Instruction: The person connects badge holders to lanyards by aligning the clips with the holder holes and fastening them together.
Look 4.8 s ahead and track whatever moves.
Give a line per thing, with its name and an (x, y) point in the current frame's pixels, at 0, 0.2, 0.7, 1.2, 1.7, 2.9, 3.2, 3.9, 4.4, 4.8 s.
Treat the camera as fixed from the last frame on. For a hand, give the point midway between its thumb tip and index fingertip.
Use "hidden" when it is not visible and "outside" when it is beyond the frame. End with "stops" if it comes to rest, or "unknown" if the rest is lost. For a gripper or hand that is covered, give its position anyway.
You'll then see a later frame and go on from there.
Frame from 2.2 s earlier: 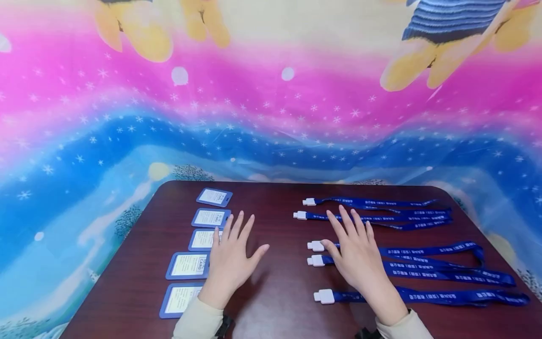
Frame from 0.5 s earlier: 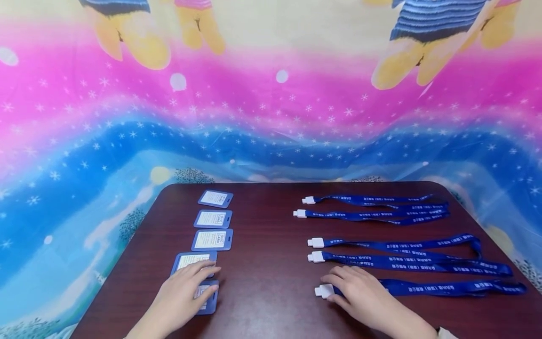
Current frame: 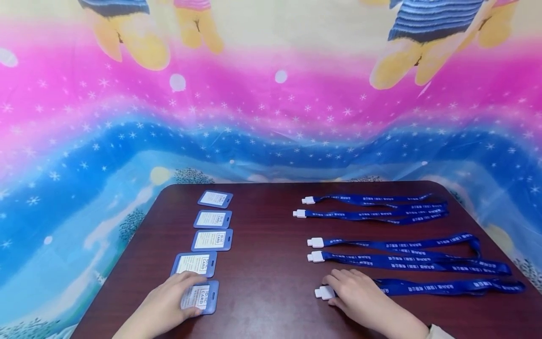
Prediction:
blue lanyard with white clip: (422, 287) (421, 287) (416, 289) (393, 288) (361, 284) (316, 283) (314, 283) (311, 284) stops
right hand: (328, 295) (326, 296) (321, 293) (299, 290) (272, 291) (228, 293) (227, 294) (224, 287) (220, 289) (227, 298)

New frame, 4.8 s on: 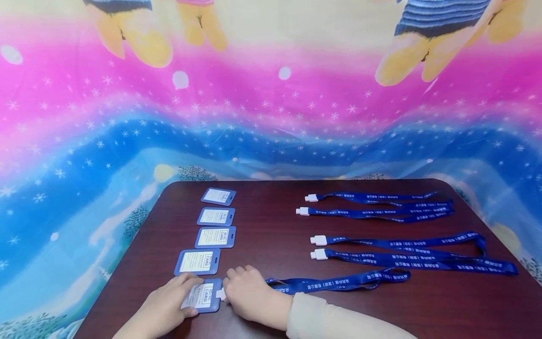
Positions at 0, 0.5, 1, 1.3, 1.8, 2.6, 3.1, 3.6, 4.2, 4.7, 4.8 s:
blue lanyard with white clip: (415, 261) (415, 261) (415, 261) (415, 261) (414, 261) (414, 261) (414, 261) (414, 260) (414, 261) (402, 262) (398, 262)
blue badge holder with card: (197, 261) (197, 261) (197, 261) (197, 261) (197, 261) (198, 262) (199, 262) (212, 262) (217, 261) stops
left hand: (203, 300) (208, 289) (210, 286) (210, 289) (210, 288) (211, 261) (212, 263) (226, 263) stops
right hand: (231, 295) (251, 281) (289, 268) (307, 260) (321, 255) (322, 256) (322, 255) (322, 255) (322, 255) (311, 255) (307, 255)

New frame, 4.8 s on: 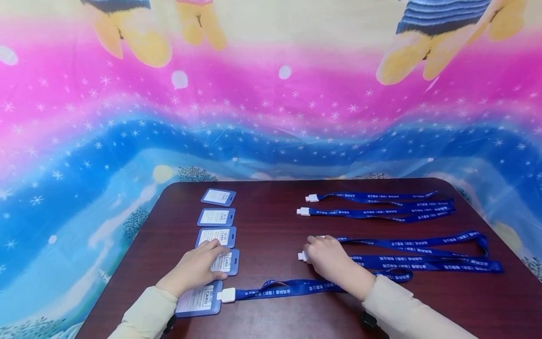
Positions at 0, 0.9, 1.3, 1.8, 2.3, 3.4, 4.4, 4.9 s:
blue lanyard with white clip: (401, 262) (371, 261) (364, 262) (352, 261) (340, 261) (330, 262) stops
right hand: (309, 256) (282, 256) (276, 256) (264, 254) (254, 257) (242, 257) (240, 258) (249, 259)

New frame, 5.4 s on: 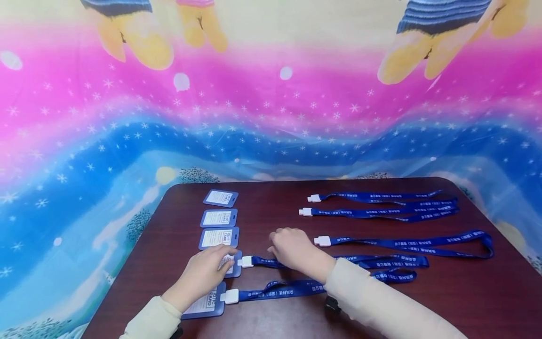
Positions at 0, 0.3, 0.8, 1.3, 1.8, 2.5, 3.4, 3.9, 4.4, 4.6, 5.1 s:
blue lanyard with white clip: (407, 245) (407, 245) (407, 245) (408, 245) (408, 247) (408, 246) (407, 245) (404, 245) (395, 242) (387, 241) (364, 239)
left hand: (238, 260) (238, 262) (238, 264) (237, 264) (235, 260) (230, 240) stops
right hand: (273, 248) (286, 244) (307, 239) (322, 238) (327, 244) (325, 240) (324, 240) (324, 240) (316, 236) (308, 233) (287, 228)

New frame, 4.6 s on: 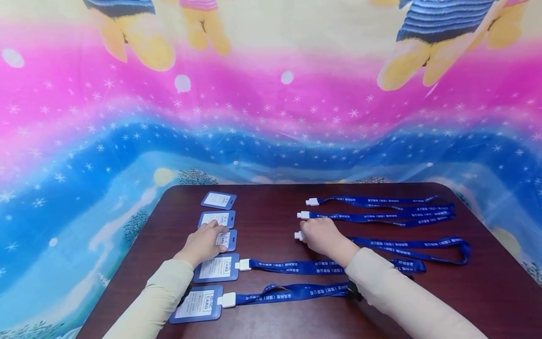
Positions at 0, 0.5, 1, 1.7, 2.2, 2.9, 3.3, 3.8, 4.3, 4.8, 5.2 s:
blue lanyard with white clip: (384, 246) (362, 243) (355, 241) (342, 239) (332, 239) (326, 240) (325, 240) stops
right hand: (306, 237) (285, 231) (279, 230) (267, 228) (257, 234) (250, 241) (248, 241) (250, 241) (247, 243) (254, 237) (272, 226)

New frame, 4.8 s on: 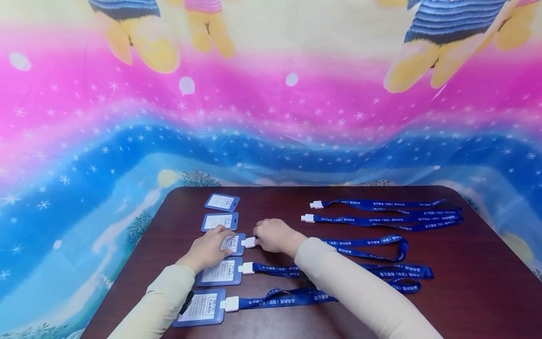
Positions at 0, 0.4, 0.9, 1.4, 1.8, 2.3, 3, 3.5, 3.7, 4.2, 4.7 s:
blue lanyard with white clip: (382, 221) (382, 221) (382, 221) (382, 221) (382, 222) (381, 222) (381, 222) (381, 222) (379, 222) (360, 220) (337, 220)
blue badge holder with card: (220, 221) (220, 221) (220, 221) (220, 221) (220, 221) (220, 221) (232, 221) stops
left hand: (237, 245) (233, 243) (231, 242) (230, 241) (226, 230) (225, 220) (240, 219) stops
right hand: (257, 240) (275, 229) (297, 219) (309, 219) (309, 221) (308, 220) (308, 220) (309, 221) (307, 220) (287, 215) (266, 218)

